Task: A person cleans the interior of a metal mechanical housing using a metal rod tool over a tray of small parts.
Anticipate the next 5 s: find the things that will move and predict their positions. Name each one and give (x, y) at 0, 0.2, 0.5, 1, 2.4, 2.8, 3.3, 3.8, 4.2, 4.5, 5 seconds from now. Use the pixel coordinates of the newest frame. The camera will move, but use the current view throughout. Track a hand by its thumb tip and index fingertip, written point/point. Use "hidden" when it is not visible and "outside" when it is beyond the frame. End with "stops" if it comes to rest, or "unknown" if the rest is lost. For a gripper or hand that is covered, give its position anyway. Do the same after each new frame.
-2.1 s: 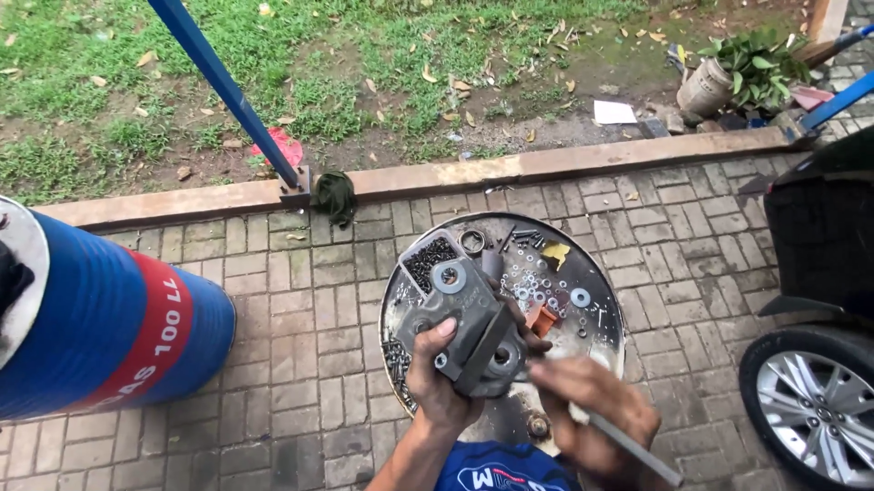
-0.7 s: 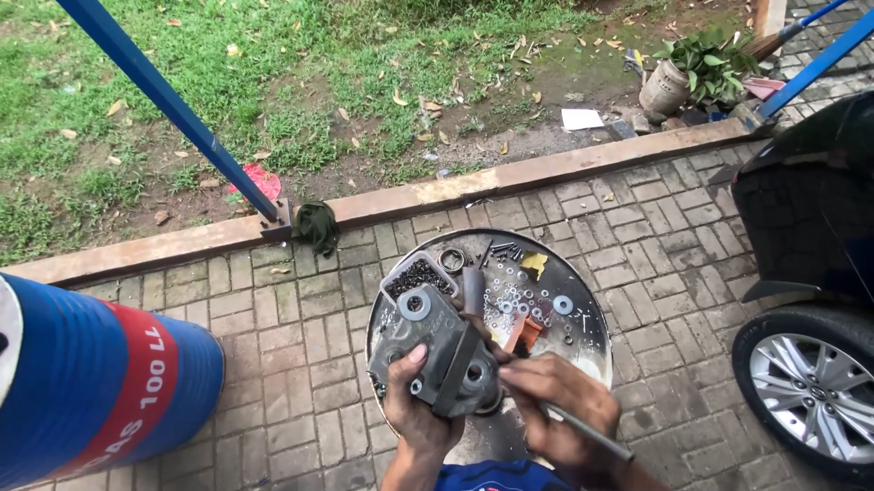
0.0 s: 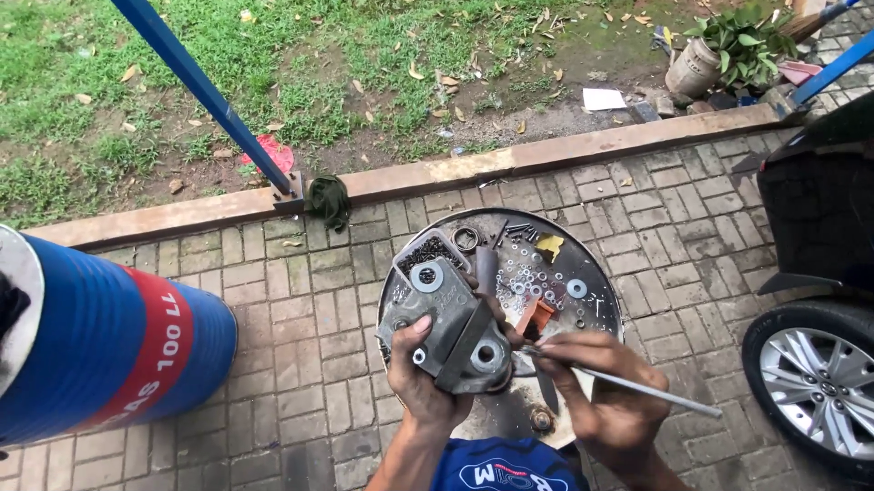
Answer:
gray cast metal mounting bracket: (448, 325) (445, 322) (438, 329) (462, 336) (492, 367) (475, 381) (471, 387) (470, 384) (469, 383) (473, 373) (476, 366)
thin metal rod tool: (621, 381) (607, 389) (579, 426) (618, 431) (680, 449) (676, 449) (661, 471) (636, 445) (624, 445) (620, 420) (617, 405)
left hand: (421, 322)/(488, 302) (416, 318)/(471, 297) (415, 331)/(475, 298) (437, 335)/(476, 297) (464, 370)/(541, 332) (445, 389)/(513, 342) (443, 390)/(510, 349) (461, 389)/(489, 384) (475, 391)/(498, 347) (473, 381)/(479, 353) (474, 375)/(491, 348)
right hand: (540, 359)/(547, 351) (539, 376)/(546, 356) (517, 415)/(516, 388) (563, 397)/(550, 385) (588, 406)/(596, 404) (584, 412)/(589, 413) (585, 426)/(581, 429) (563, 409)/(556, 404) (572, 402)/(553, 400) (562, 394)/(557, 392) (562, 374)/(549, 377)

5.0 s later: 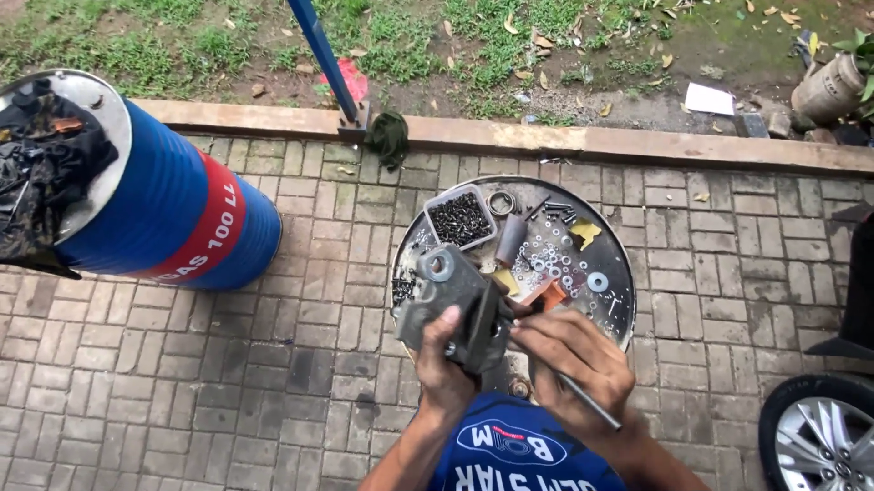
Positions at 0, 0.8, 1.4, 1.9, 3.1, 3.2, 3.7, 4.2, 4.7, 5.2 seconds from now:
gray cast metal mounting bracket: (453, 308) (451, 308) (472, 309) (472, 309) (467, 304) (472, 308) (473, 311) (473, 300) stops
thin metal rod tool: (567, 378) (563, 369) (583, 379) (589, 382) (593, 373) (594, 365) (593, 375) (646, 368) (609, 361) (603, 392)
left hand: (449, 314)/(474, 298) (443, 311)/(494, 307) (470, 313)/(494, 303) (465, 311)/(495, 299) (451, 302)/(484, 295) (460, 307)/(491, 272) (461, 305)/(497, 267) (404, 290)/(501, 240) (406, 289)/(492, 254) (407, 290)/(485, 252)
right hand: (527, 337)/(512, 335) (529, 340)/(511, 332) (551, 330)/(527, 334) (557, 334)/(533, 335) (544, 363)/(521, 366) (526, 356)/(526, 360) (544, 357)/(524, 367) (583, 342)/(582, 340) (525, 334)/(531, 325) (537, 357)/(524, 373)

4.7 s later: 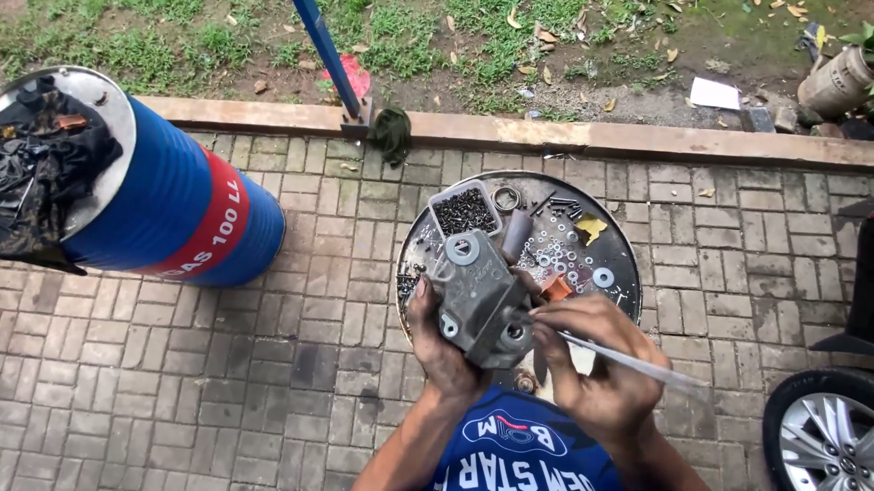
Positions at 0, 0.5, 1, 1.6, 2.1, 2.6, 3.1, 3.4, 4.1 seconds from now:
gray cast metal mounting bracket: (481, 299) (478, 300) (483, 299) (485, 299) (492, 301) (491, 301) (489, 306) (495, 311) (509, 318)
thin metal rod tool: (623, 357) (616, 389) (567, 421) (582, 424) (582, 419) (665, 313) (598, 391) (589, 408) (644, 337)
left hand: (416, 286)/(502, 250) (416, 287)/(495, 248) (424, 289)/(523, 257) (424, 283)/(511, 217) (428, 297)/(482, 270) (429, 285)/(528, 216) (410, 320)/(482, 268) (419, 327)/(506, 272) (443, 327)/(525, 264)
right hand: (536, 331)/(542, 322) (548, 353)/(535, 369) (497, 397)/(497, 378) (511, 392)/(502, 384) (510, 382)/(514, 369) (582, 273)/(586, 277) (532, 355)/(522, 335) (516, 372)/(515, 358) (564, 298)/(570, 289)

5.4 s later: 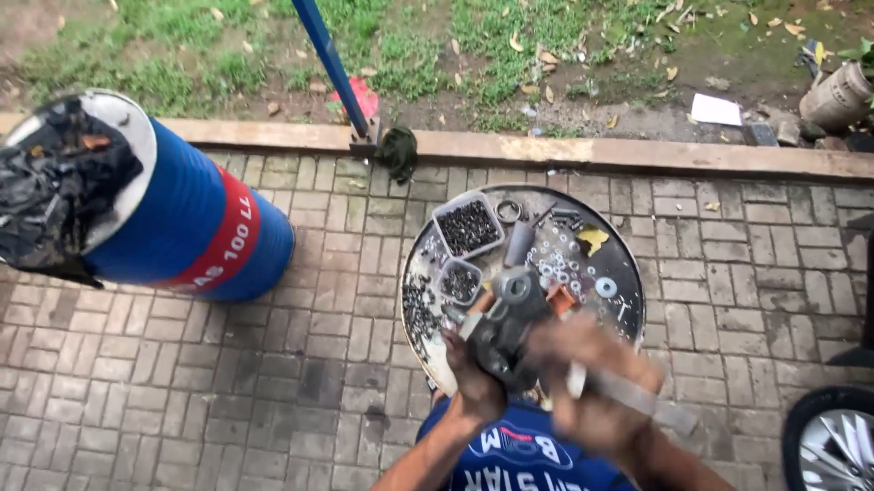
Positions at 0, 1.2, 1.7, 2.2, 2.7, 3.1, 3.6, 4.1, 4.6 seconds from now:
gray cast metal mounting bracket: (505, 325) (496, 320) (495, 300) (500, 332) (510, 324) (518, 328) (524, 333) (532, 339) (531, 343)
thin metal rod tool: (617, 389) (620, 344) (649, 319) (615, 328) (568, 311) (626, 298) (650, 345) (664, 341) (654, 359)
left hand: (442, 330)/(499, 280) (420, 321)/(508, 274) (446, 282)/(511, 264) (487, 291)/(525, 318) (484, 300)/(527, 311) (508, 344)/(540, 316) (512, 341)/(540, 327) (518, 345)/(554, 334) (518, 346)/(548, 342)
right hand: (546, 358)/(537, 347) (573, 309)/(566, 307) (596, 302)/(595, 289) (583, 325)/(578, 313) (534, 280)/(514, 265) (609, 292)/(606, 255) (583, 337)/(580, 333) (601, 315)/(606, 314) (589, 332)/(592, 327)

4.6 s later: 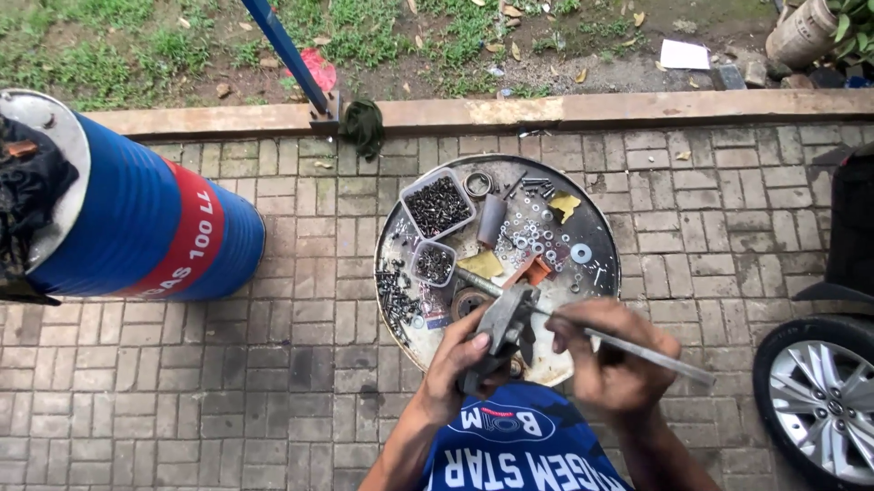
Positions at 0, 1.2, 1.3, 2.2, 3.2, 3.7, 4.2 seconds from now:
gray cast metal mounting bracket: (500, 334) (498, 331) (495, 329) (489, 334) (491, 318) (456, 322) (426, 347)
thin metal rod tool: (623, 344) (624, 335) (611, 376) (647, 374) (570, 338) (547, 327) (538, 342)
left hand: (485, 342)/(519, 330) (482, 347)/(510, 331) (482, 343)/(510, 316) (522, 366)/(461, 264) (481, 364)/(433, 265) (427, 323)/(431, 288) (410, 334)/(414, 323)
right hand: (557, 320)/(559, 315) (558, 305)/(560, 307) (530, 364)/(534, 356) (581, 411)/(577, 345) (532, 290)/(521, 285) (522, 314)/(514, 297) (498, 333)/(501, 325)

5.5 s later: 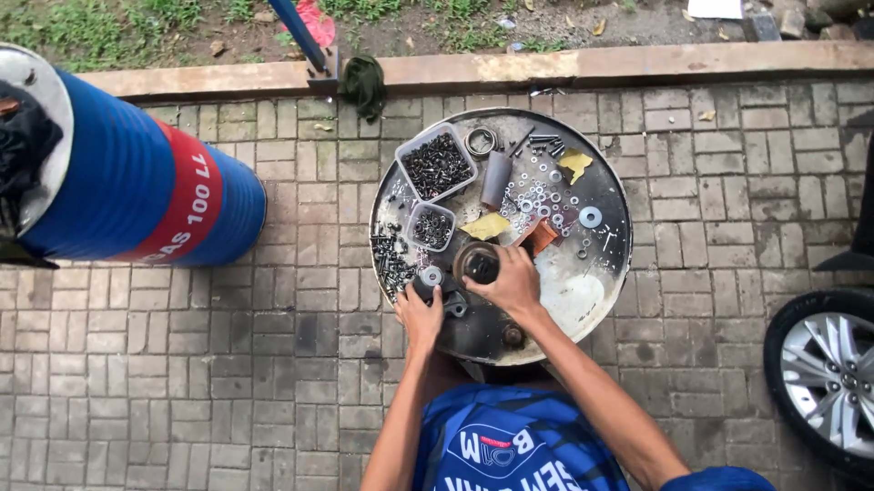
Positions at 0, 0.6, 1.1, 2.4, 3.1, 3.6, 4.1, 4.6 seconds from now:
thin metal rod tool: hidden hidden (676, 243) (604, 307) (605, 296) (600, 292) (600, 270) (588, 291)
round dark metal housing: (478, 265) (513, 293) (523, 267) (529, 267) (516, 272) (519, 272) (518, 278) (512, 270)
left hand: (438, 288)/(413, 283) (476, 277)/(500, 256) (465, 255)/(515, 221) (488, 282)/(517, 228) (480, 292)/(507, 232) (482, 294)/(503, 234) (471, 289)/(500, 233) (477, 281)/(503, 232)
right hand: (463, 282)/(493, 252) (540, 293)/(519, 299) (664, 248)/(639, 223) (568, 302)/(563, 293) (565, 283)/(563, 278) (561, 291)/(553, 291) (553, 256)/(548, 260) (554, 283)/(549, 275)

